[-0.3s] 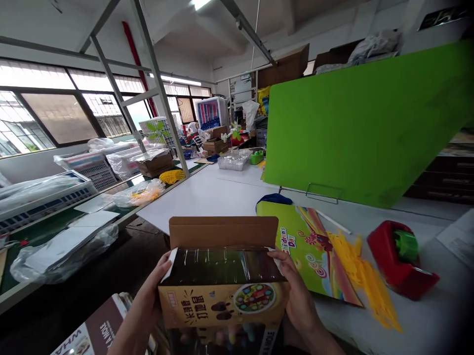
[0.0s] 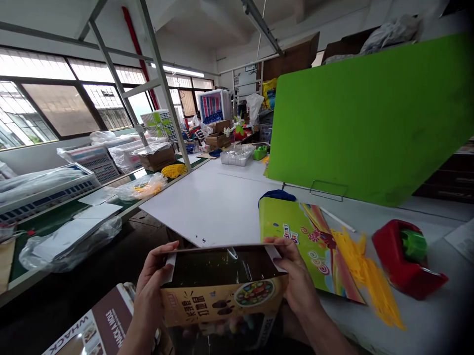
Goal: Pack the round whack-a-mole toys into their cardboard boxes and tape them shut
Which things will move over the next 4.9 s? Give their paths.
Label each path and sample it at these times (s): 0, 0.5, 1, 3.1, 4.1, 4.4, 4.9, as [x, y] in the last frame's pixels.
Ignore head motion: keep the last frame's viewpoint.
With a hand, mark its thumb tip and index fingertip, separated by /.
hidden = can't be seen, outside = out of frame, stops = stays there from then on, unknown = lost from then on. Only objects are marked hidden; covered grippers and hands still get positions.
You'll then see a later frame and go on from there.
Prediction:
whack-a-mole cardboard box: [224, 301] [217, 294] [218, 298] [231, 283] [236, 279] [236, 280] [235, 283]
left hand: [170, 261]/[169, 248] [179, 276]/[182, 256] [191, 269]/[189, 247] [221, 274]/[232, 260] [238, 284]/[248, 271] [247, 290]/[251, 271] [247, 283]/[250, 268]
right hand: [275, 257]/[275, 242] [256, 266]/[245, 244] [254, 263]/[242, 245] [418, 263]/[414, 277] [262, 299]/[251, 280] [262, 300]/[250, 279] [262, 303]/[256, 301]

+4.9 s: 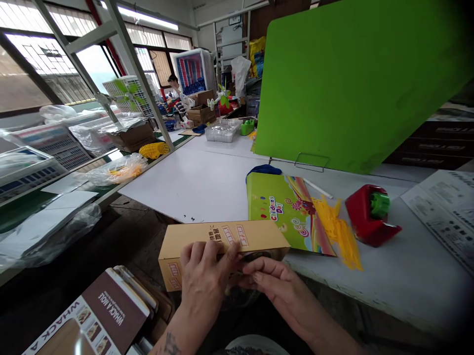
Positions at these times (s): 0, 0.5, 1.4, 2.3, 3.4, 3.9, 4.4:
whack-a-mole cardboard box: [224, 258] [225, 262] [232, 293] [248, 282] [248, 286] stops
yellow plastic handle strip: hidden hidden [345, 250] [339, 221] [251, 250] [216, 257] [210, 256]
left hand: [235, 257]/[238, 242] [215, 255]/[216, 235] [246, 324]/[241, 259] [216, 251]/[212, 243] [213, 253]/[214, 247] [201, 251]/[203, 230] [201, 251]/[203, 230]
right hand: [251, 273]/[245, 272] [302, 244]/[294, 239] [343, 244]/[347, 243] [343, 213]/[337, 218] [253, 248]/[246, 261] [227, 259]/[215, 257] [227, 263]/[217, 262]

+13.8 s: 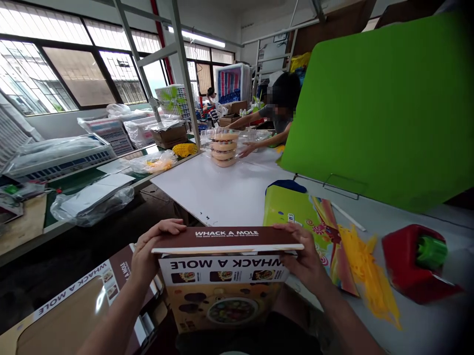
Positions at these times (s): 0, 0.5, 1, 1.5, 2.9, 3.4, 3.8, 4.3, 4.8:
whack-a-mole cardboard box: [226, 276] [228, 275] [231, 278] [236, 274] [233, 275] [225, 271] [234, 275] [235, 265] [234, 267]
left hand: [168, 234]/[176, 234] [195, 256]/[200, 230] [194, 260]/[204, 230] [192, 258]/[199, 231] [189, 262]/[196, 241] [182, 244]/[179, 224] [208, 246]/[218, 231] [230, 248]/[246, 237] [230, 250]/[248, 239]
right hand: [281, 255]/[281, 228] [278, 262]/[265, 235] [287, 266]/[269, 239] [292, 260]/[287, 237] [295, 255]/[286, 240] [280, 264]/[279, 244] [288, 264]/[287, 252] [456, 270]/[458, 279] [443, 275]/[442, 284]

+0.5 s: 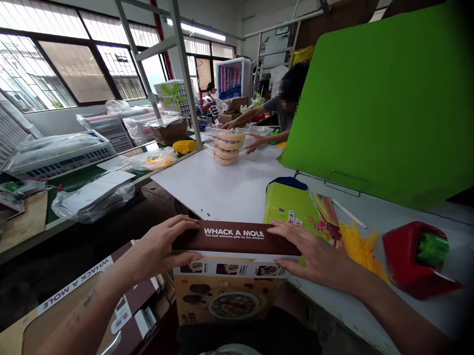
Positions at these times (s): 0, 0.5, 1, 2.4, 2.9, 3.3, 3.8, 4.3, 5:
whack-a-mole cardboard box: [230, 271] [233, 274] [238, 270] [234, 271] [226, 267] [236, 271] [236, 261] [235, 263] [241, 268]
left hand: [196, 252]/[201, 226] [195, 256]/[205, 226] [193, 255]/[200, 227] [191, 258]/[197, 237] [184, 241]/[180, 221] [209, 243]/[220, 227] [231, 245]/[247, 234] [231, 247]/[250, 236] [241, 246]/[252, 241]
right hand: [279, 259]/[266, 232] [288, 262]/[270, 235] [293, 257]/[289, 233] [297, 252]/[288, 237] [281, 260]/[280, 240] [289, 261]/[289, 248] [458, 267]/[459, 276] [444, 271]/[442, 280] [320, 282]/[314, 282]

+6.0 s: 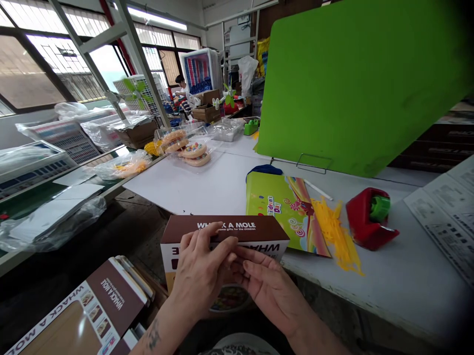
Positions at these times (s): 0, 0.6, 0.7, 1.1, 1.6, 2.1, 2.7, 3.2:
whack-a-mole cardboard box: [222, 261] [210, 266] [208, 265] [186, 266] [198, 206] [202, 231] [166, 229] [170, 240]
left hand: [226, 248]/[235, 239] [215, 237]/[215, 223] [210, 239]/[209, 222] [162, 250]/[162, 231] [142, 235]/[166, 223] [167, 252]/[172, 248] [128, 266]/[130, 258] [126, 275]/[133, 271]
right hand: [244, 263]/[233, 247] [259, 253]/[253, 250] [264, 249]/[259, 241] [237, 279]/[235, 237] [246, 221]/[247, 198] [289, 239]/[281, 223] [306, 228]/[305, 235] [309, 225]/[313, 232]

